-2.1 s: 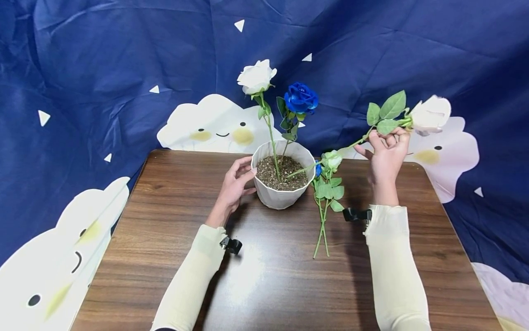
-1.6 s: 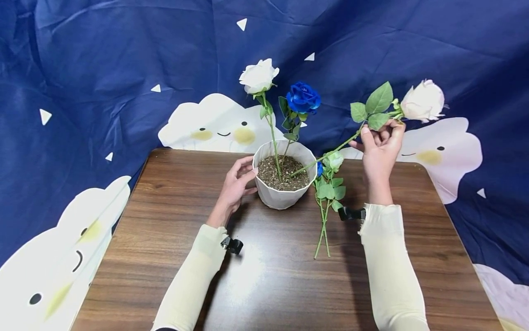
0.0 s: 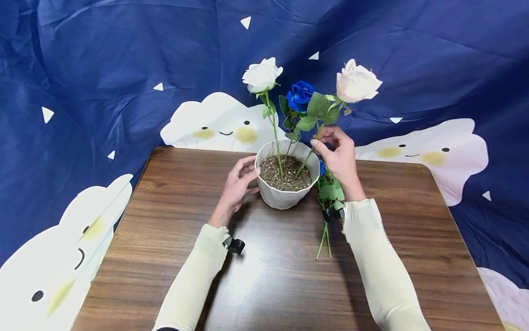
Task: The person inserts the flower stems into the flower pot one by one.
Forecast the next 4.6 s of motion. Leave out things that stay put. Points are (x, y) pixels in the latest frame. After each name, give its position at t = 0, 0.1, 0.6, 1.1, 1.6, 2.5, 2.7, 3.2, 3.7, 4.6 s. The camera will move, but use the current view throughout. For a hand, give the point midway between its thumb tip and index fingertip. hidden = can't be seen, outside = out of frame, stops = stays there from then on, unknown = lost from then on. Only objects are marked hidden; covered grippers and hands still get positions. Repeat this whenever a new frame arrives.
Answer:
pale pink rose: (357, 83) (349, 82) (333, 89) (329, 90) (320, 97) (321, 89) (323, 83) (317, 79) stops
right hand: (321, 138) (318, 140) (313, 145) (309, 145) (304, 149) (306, 150) (310, 149) (332, 150) (344, 159) (343, 176)

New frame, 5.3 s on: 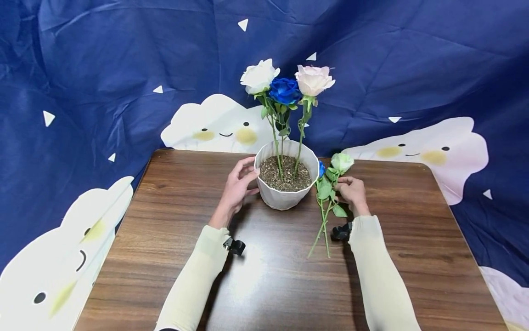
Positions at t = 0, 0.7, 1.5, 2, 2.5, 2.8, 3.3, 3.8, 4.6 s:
pale green rose: (342, 162) (381, 144) (423, 112) (416, 116) (388, 102) (379, 94) (377, 98) (355, 102) (307, 97)
right hand: (342, 183) (364, 166) (384, 133) (370, 130) (340, 129) (330, 129) (319, 135) (306, 140) (286, 143)

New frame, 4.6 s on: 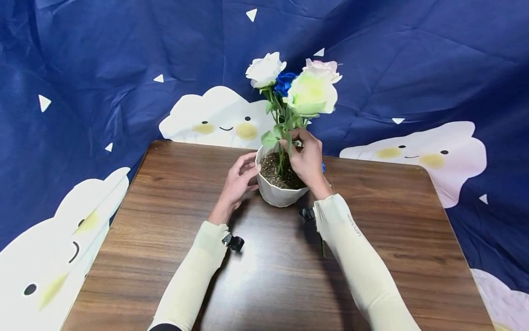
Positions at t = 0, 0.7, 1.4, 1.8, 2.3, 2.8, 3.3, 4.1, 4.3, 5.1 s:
pale green rose: (312, 94) (311, 85) (330, 89) stops
light blue rose: (324, 167) (324, 167) (324, 167) (324, 167) (324, 169) (354, 159) (377, 148) (410, 125) (410, 119) (361, 116)
right hand: (289, 140) (291, 135) (331, 150) (329, 175) (323, 191) (342, 175) (357, 163) (376, 138) (374, 134) (336, 138)

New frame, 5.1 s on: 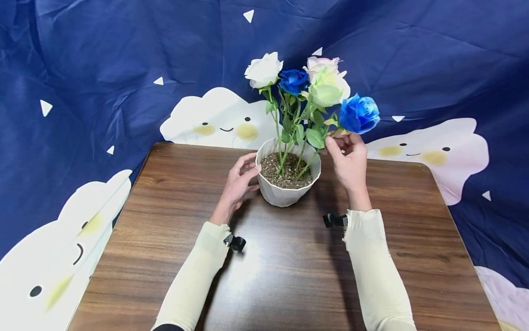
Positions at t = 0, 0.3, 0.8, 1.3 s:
light blue rose: (359, 114) (346, 118) (328, 121) (319, 122)
right hand: (336, 137) (325, 142) (312, 144) (308, 144)

